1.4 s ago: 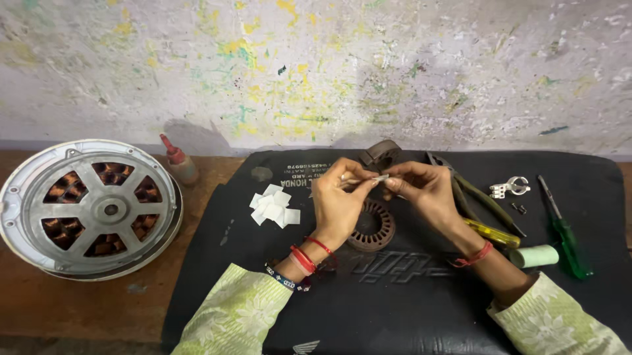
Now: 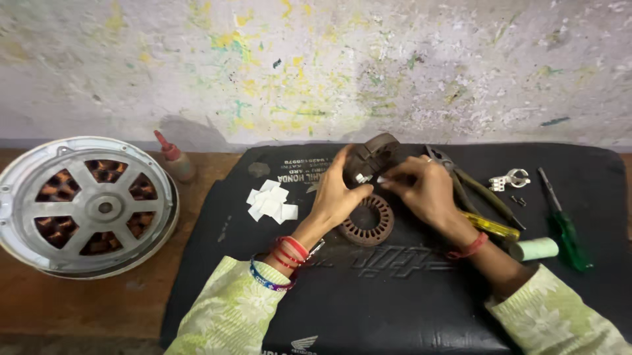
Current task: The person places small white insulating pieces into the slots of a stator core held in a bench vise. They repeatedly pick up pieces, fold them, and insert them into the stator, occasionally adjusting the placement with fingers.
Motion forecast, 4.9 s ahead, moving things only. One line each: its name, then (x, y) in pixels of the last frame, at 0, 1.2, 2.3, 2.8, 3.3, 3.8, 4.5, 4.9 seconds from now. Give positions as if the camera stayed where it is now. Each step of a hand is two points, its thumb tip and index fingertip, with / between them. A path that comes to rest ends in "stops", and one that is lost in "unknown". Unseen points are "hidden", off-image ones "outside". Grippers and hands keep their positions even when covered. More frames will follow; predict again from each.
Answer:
left hand: (369, 186)/(352, 143) (369, 183)/(365, 159) (369, 182)/(364, 158) (368, 184)/(363, 158) (370, 180)/(364, 155) (368, 182)/(364, 156) (365, 182)/(359, 156) (366, 180)/(358, 153)
right hand: (386, 185)/(390, 176) (382, 177)/(387, 172) (386, 186)/(391, 172) (384, 181)/(389, 172) (384, 179)/(394, 170) (382, 175)/(395, 168) (388, 176)/(408, 142) (383, 177)/(400, 141)

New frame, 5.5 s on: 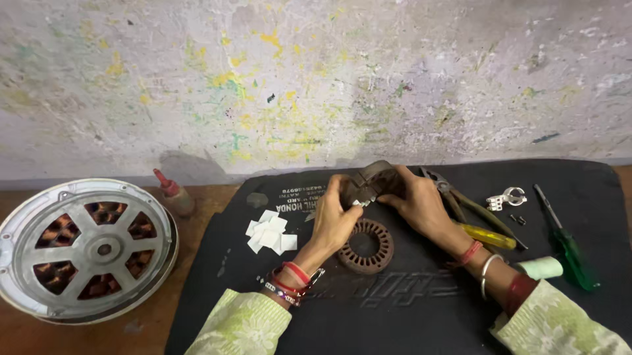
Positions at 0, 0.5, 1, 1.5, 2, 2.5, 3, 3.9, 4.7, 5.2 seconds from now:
square white insulating paper piece: hidden hidden hidden hidden (363, 209) (364, 208) (374, 198) (375, 193) stops
left hand: (357, 206)/(351, 184) (353, 202)/(348, 176) (293, 208)/(297, 204) (283, 221)/(281, 209) (354, 205)/(360, 199) (359, 202)/(361, 196) (367, 206)/(369, 196) (368, 203)/(369, 190) (367, 199)/(365, 194) (364, 198)/(364, 192)
right hand: (381, 199)/(388, 169) (386, 200)/(390, 171) (387, 202)/(392, 175) (387, 202)/(390, 178) (386, 194)/(393, 183) (368, 220)/(369, 192) (377, 211)/(380, 183) (381, 201)/(381, 192) (379, 200)/(376, 190) (376, 204)/(374, 191)

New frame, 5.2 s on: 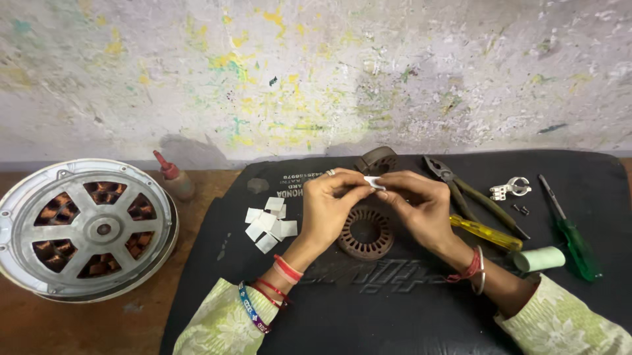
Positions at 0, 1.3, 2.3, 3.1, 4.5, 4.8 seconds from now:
square white insulating paper piece: (374, 183) (376, 188) (371, 214) (377, 213) (373, 212) (368, 212)
yellow-handled screwdriver: (482, 232) (482, 232) (482, 232) (476, 214) (465, 209) (457, 204)
left hand: (368, 188)/(368, 182) (372, 192)/(366, 188) (371, 225)/(371, 201) (370, 222)/(366, 219) (361, 217)/(365, 213) (364, 224)/(368, 214)
right hand: (380, 194)/(379, 181) (385, 189)/(385, 184) (374, 207)/(378, 203) (393, 205)/(391, 203) (387, 204)/(386, 198) (382, 208)/(379, 199)

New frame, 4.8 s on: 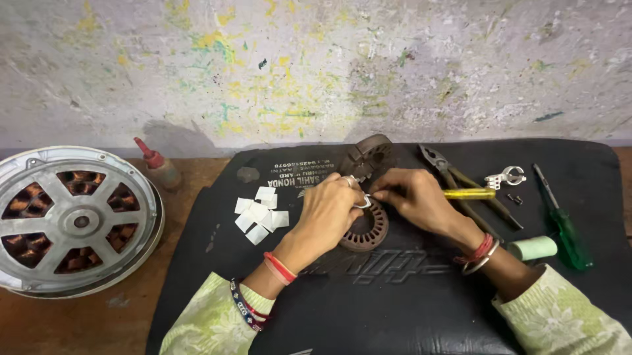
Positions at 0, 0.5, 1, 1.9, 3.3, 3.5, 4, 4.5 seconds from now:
right hand: (379, 198)/(375, 189) (380, 197)/(377, 191) (387, 201)/(383, 199) (388, 200)/(384, 192) (384, 198)/(380, 194) (384, 197)/(380, 191) (386, 200)/(381, 196) (386, 208)/(384, 205)

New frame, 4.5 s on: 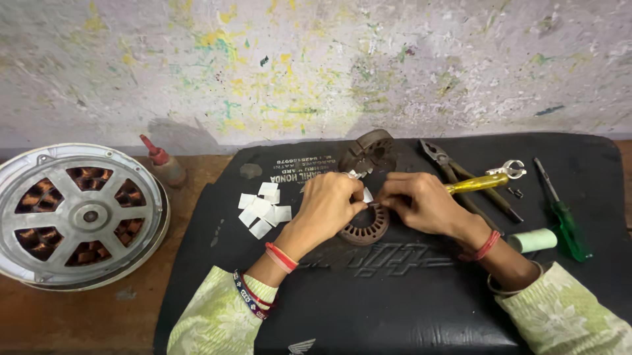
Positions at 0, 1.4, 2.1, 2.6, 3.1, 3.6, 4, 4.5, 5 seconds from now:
left hand: (365, 207)/(362, 197) (368, 190)/(367, 181) (366, 187)/(356, 184) (365, 203)/(362, 193) (359, 210)/(362, 195) (362, 207)/(361, 196) (363, 206)/(362, 196) (364, 210)/(365, 203) (363, 211)/(363, 205)
right hand: (387, 202)/(384, 200) (393, 187)/(391, 181) (385, 197)/(381, 189) (384, 197)/(381, 191) (386, 192)/(382, 186) (386, 197)/(380, 193) (387, 202)/(383, 199) (392, 195)/(384, 188) (389, 194)/(383, 187)

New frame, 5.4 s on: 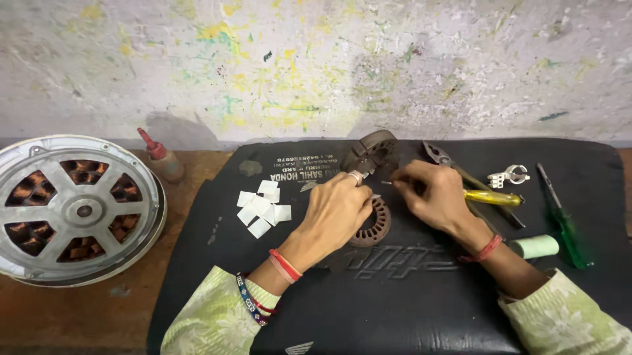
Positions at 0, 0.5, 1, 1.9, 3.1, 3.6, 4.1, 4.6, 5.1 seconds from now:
square white insulating paper piece: (372, 198) (371, 193) (373, 193) (378, 188) (380, 176) (383, 180) stops
yellow-handled screwdriver: (483, 196) (481, 218) stops
left hand: (370, 202)/(366, 199) (370, 190)/(369, 175) (367, 189)/(367, 174) (369, 182)/(372, 180) (376, 186)/(376, 177) (377, 185)/(377, 183) stops
right hand: (400, 185)/(397, 178) (385, 203)/(380, 176) (384, 192)/(384, 181) (386, 197)/(384, 177) (389, 184)/(386, 172) (390, 187)/(387, 183) (391, 184)/(391, 185) stops

